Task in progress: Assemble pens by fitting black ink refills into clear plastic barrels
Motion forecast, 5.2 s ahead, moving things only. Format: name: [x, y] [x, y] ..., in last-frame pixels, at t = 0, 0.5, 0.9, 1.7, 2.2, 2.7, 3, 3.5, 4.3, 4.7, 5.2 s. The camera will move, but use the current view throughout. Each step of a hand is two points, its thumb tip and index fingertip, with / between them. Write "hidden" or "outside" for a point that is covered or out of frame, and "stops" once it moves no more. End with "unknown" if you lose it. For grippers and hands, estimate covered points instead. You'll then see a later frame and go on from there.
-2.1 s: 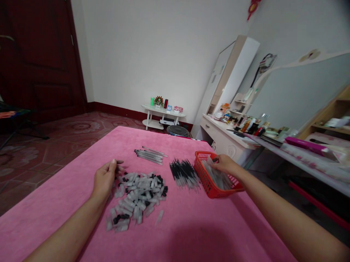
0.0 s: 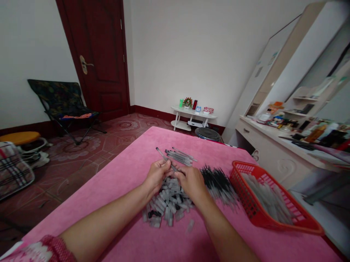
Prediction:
clear plastic pen barrel: [166, 159] [160, 152] [164, 166] [172, 169] [172, 171] [172, 170] [172, 171] [171, 171] [172, 173] [173, 170] [170, 173]
left hand: [173, 161]/[173, 164] [164, 155]/[165, 157] [165, 167]/[170, 164] [166, 170]/[170, 168] [167, 172]/[170, 169] [166, 171]/[169, 169] [166, 172]/[169, 169] [167, 172]/[169, 170] [166, 174]/[170, 173] [167, 172]/[171, 169] [161, 169]/[164, 169]
right hand: [176, 173]/[175, 177] [175, 176]/[176, 177] [184, 164]/[182, 171] [185, 166]/[186, 178] [184, 172]/[187, 175] [186, 170]/[185, 175] [183, 173]/[184, 174] [184, 174]/[184, 177] [186, 176]/[186, 177] [185, 173]/[186, 174] [185, 174]/[185, 173]

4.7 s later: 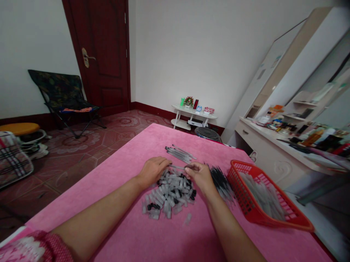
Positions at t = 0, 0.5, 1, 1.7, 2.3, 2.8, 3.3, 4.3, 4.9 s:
clear plastic pen barrel: [173, 166] [170, 169] [169, 168] [167, 159] [159, 154] [176, 165] [254, 183] hidden hidden
clear plastic pen barrel: hidden hidden hidden hidden hidden hidden hidden [178, 157] [168, 156]
black ink refill: hidden hidden hidden [178, 175] [219, 179] hidden hidden hidden hidden
left hand: [167, 168]/[171, 165] [161, 164]/[164, 165] [163, 163]/[166, 161] [169, 157]/[170, 161] [161, 150]/[162, 155] [183, 171]/[183, 174] [155, 150]/[155, 153] [160, 154]/[160, 158] [168, 156]/[171, 152]
right hand: [185, 169]/[186, 170] [185, 171]/[185, 170] [180, 173]/[178, 171] [176, 174]/[176, 174] [221, 175]/[223, 179] [179, 181]/[176, 169] [244, 168]/[243, 164] [188, 165]/[188, 162] [174, 167]/[173, 172]

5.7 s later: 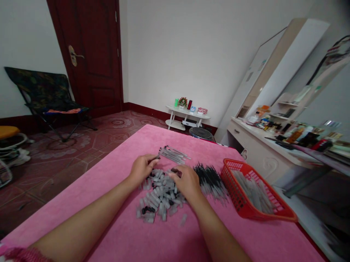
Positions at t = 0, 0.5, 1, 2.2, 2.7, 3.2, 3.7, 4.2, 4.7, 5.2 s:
left hand: [158, 160]/[159, 161] [160, 167]/[163, 164] [159, 168]/[163, 166] [160, 169]/[163, 167] [160, 169]/[163, 167] [161, 169]/[163, 167] [161, 171]/[164, 169] [161, 169]/[163, 167] [159, 168]/[162, 166] [162, 170]/[165, 165]
right hand: [172, 172]/[173, 172] [177, 167]/[176, 176] [176, 170]/[176, 175] [176, 171]/[177, 175] [175, 173]/[176, 172] [175, 172]/[176, 173] [176, 175]/[177, 174] [178, 168]/[179, 179] [180, 175]/[180, 173] [177, 175]/[176, 174]

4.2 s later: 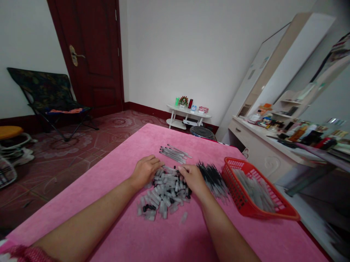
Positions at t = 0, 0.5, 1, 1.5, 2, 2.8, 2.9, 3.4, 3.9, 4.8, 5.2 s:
clear plastic pen barrel: [166, 167] [166, 167] [166, 168] [176, 151] [145, 150] [180, 158] [208, 153] [245, 182] hidden hidden hidden
clear plastic pen barrel: hidden hidden hidden hidden hidden hidden hidden hidden [172, 156] [166, 165] [165, 168]
black ink refill: hidden hidden hidden [177, 163] [192, 168] [195, 173] [195, 174] [195, 174] hidden hidden hidden
left hand: [161, 167]/[163, 166] [159, 167]/[163, 165] [163, 168]/[166, 163] [163, 162]/[162, 150] [148, 146]/[151, 151] [174, 162]/[176, 156] [167, 157]/[168, 152] [146, 150]/[146, 149] [149, 153]/[151, 152] [162, 167]/[167, 165] [161, 169]/[160, 173]
right hand: [179, 167]/[179, 178] [181, 173]/[180, 171] [178, 174]/[177, 173] [179, 167]/[177, 168] [190, 171]/[191, 176] [187, 166]/[185, 163] [205, 159]/[204, 157] [237, 160]/[238, 162] [181, 165]/[181, 162] [175, 167]/[177, 174] [177, 171]/[174, 172]

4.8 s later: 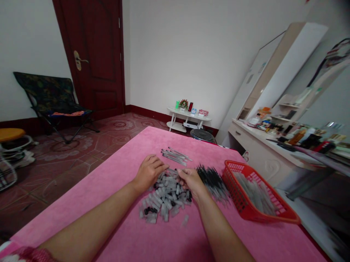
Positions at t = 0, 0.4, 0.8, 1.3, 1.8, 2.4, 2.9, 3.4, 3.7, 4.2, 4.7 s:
left hand: [163, 170]/[168, 167] [162, 172]/[161, 175] [165, 173]/[169, 171] [161, 170]/[158, 175] [166, 174]/[169, 172] [165, 159]/[163, 158] [163, 160]/[160, 161] stops
right hand: [176, 170]/[178, 176] [177, 174]/[175, 175] [174, 173]/[174, 181] [182, 172]/[178, 170] [174, 174]/[173, 175] [177, 166]/[172, 175] [173, 174]/[174, 180] [175, 172]/[173, 178] [174, 173]/[174, 177] [174, 174]/[175, 179] [175, 179]/[176, 180]

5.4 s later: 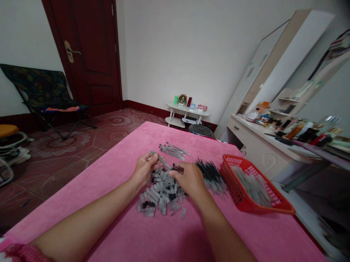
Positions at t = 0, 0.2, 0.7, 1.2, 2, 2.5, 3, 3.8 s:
clear plastic pen barrel: [161, 159] [161, 160] [161, 160] [155, 156] [156, 156] [170, 162] [254, 175] hidden
black ink refill: hidden hidden hidden [174, 168] [211, 179] hidden hidden hidden
left hand: [161, 155]/[158, 157] [160, 155]/[159, 157] [160, 155]/[158, 157] [154, 151]/[152, 154] [155, 152]/[153, 154] [171, 162]/[171, 161] [154, 151]/[154, 153] [153, 152]/[154, 154]
right hand: [172, 171]/[174, 175] [173, 169]/[173, 178] [171, 173]/[173, 172] [189, 178]/[187, 181] [210, 183]/[211, 183] [177, 174]/[173, 165] [250, 162]/[251, 163] [184, 160]/[184, 157]

